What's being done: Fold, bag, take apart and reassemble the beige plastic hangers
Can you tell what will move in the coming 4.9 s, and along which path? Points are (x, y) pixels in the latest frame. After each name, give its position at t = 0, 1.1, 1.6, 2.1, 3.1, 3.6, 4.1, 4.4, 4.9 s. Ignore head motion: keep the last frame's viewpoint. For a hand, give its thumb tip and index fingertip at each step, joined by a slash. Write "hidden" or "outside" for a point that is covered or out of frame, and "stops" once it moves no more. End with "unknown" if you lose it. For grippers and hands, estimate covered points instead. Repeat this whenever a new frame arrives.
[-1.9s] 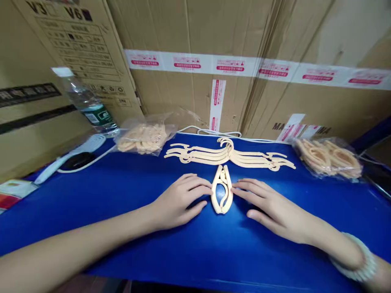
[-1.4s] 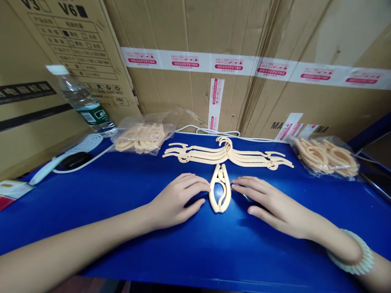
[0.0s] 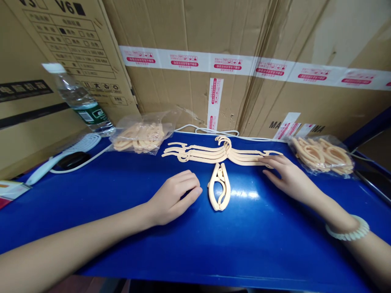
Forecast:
beige folding plastic hanger: (228, 157) (231, 153) (243, 136) (227, 152) (228, 163) (225, 153) (225, 151) (226, 152) (229, 186)
left hand: (200, 187)/(196, 199) (201, 187)/(202, 188) (192, 165)/(187, 150) (198, 175)/(203, 163) (198, 171)/(200, 169) (196, 168)/(198, 169) (198, 168)/(200, 170) (197, 169)/(200, 167) (199, 170)/(194, 165)
right hand: (264, 169)/(255, 163) (263, 168)/(265, 169) (274, 159)/(272, 155) (265, 171)/(261, 167) (286, 166)/(272, 161) (273, 165)/(267, 156) (271, 166)/(274, 143) (275, 163)/(269, 152) (271, 166)/(271, 157)

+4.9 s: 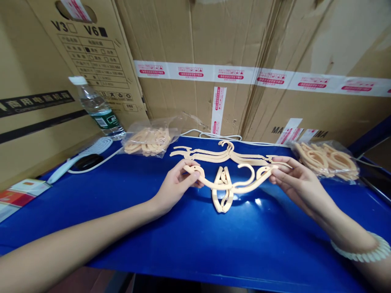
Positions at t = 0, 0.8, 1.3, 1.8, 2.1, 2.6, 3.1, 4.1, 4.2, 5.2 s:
beige folding plastic hanger: (222, 192) (222, 192) (222, 192) (222, 192) (222, 192) (222, 192) (222, 192) (219, 185) stops
beige folding plastic hanger: (231, 188) (228, 193) (229, 194) (232, 196) (229, 197) (232, 197) (239, 191) stops
left hand: (203, 172)/(198, 167) (209, 189)/(208, 178) (213, 211)/(228, 186) (214, 213)/(226, 178) (213, 218)/(227, 182) (212, 221)/(229, 185) (212, 219)/(231, 186) (212, 230)/(228, 204) (212, 229)/(228, 204) (211, 210)/(221, 196)
right hand: (271, 170)/(272, 161) (249, 205)/(235, 189) (249, 212)/(234, 192) (251, 209)/(236, 189) (251, 214)/(235, 194) (251, 212)/(234, 192) (254, 201)/(240, 185) (250, 208)/(238, 184) (249, 208)/(238, 183) (252, 203)/(241, 180)

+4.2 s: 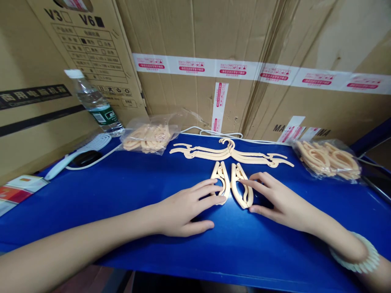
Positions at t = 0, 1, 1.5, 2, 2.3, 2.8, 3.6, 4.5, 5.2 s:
left hand: (213, 227)/(229, 202) (212, 208)/(222, 194) (202, 187)/(182, 193) (202, 190)/(182, 199) (202, 191)/(182, 200) (202, 184)/(181, 196) (209, 195)/(177, 190) (195, 173)/(178, 198) (197, 167)/(194, 193)
right hand: (250, 206)/(239, 181) (254, 202)/(243, 178) (256, 198)/(245, 181) (256, 198)/(245, 181) (256, 198)/(245, 182) (257, 198)/(245, 181) (256, 199)/(245, 180) (264, 183)/(257, 168) (267, 177)/(261, 159)

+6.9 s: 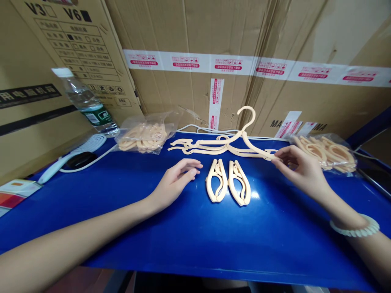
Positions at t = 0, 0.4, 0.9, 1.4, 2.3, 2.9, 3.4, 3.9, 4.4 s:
beige folding plastic hanger: (241, 134) (235, 139) (225, 155) (226, 158) (231, 170) (224, 194) (224, 194) (227, 193) (228, 196)
left hand: (197, 168)/(201, 165) (195, 163)/(187, 149) (200, 174)/(204, 165) (199, 172)/(202, 163) (203, 177)/(205, 170) (209, 186)/(209, 171) (207, 184)/(198, 173) (213, 198)/(223, 184) (211, 201)/(223, 186)
right hand: (272, 159)/(275, 158) (271, 162)/(271, 157) (264, 171)/(259, 168) (274, 165)/(263, 163) (272, 164)/(267, 156) (248, 193)/(244, 190) (247, 202)/(234, 187) (245, 205)/(231, 187) (250, 205)/(233, 193)

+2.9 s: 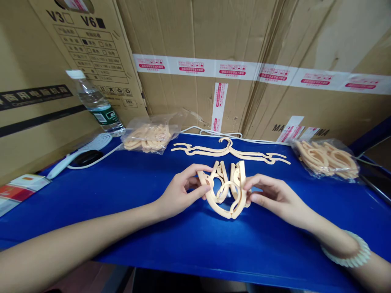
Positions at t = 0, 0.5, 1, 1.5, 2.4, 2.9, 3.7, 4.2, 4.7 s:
beige folding plastic hanger: (219, 180) (219, 180) (219, 180) (219, 180) (219, 181) (213, 179) (212, 177) stops
beige folding plastic hanger: (238, 182) (238, 182) (238, 182) (238, 182) (238, 182) (236, 185) (233, 182) (230, 181) (229, 180)
beige folding plastic hanger: (225, 195) (226, 195) (229, 194) (230, 197) (262, 191) (257, 190) (253, 184) (250, 181) (249, 181)
left hand: (211, 187)/(212, 172) (209, 185)/(200, 174) (215, 199)/(225, 185) (213, 202)/(224, 188) (214, 227)/(232, 203) (216, 244)/(237, 208) (213, 227)/(227, 201) (213, 223)/(227, 199) (212, 217)/(226, 196)
right hand: (249, 195)/(246, 192) (248, 204)/(235, 189) (246, 207)/(232, 189) (251, 207)/(234, 195) (270, 210)/(258, 186) (262, 215)/(251, 188) (256, 206)/(248, 179) (253, 200)/(247, 179) (252, 198)/(248, 179)

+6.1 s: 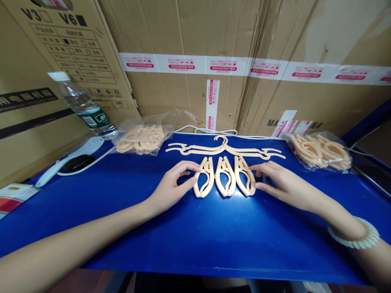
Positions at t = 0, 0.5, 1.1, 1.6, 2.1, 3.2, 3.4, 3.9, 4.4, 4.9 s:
beige folding plastic hanger: (225, 147) (225, 147) (232, 151) (235, 145) (242, 133) (223, 156) (223, 155) (222, 153) (231, 174) (218, 194)
left hand: (198, 176)/(200, 173) (198, 177)/(200, 173) (198, 178)/(200, 174) (197, 175)/(199, 170) (190, 166)/(184, 151) (197, 174)/(201, 164) (196, 174)/(201, 164) (196, 173)/(199, 164) (198, 175)/(197, 164) (203, 180)/(199, 159)
right hand: (254, 184)/(247, 171) (257, 171)/(253, 154) (263, 164)/(258, 163) (266, 160)/(268, 161) (273, 157)/(273, 153) (278, 165)/(262, 162) (275, 165)/(262, 162) (263, 167)/(258, 158) (273, 161)/(264, 155) (241, 193)/(239, 191)

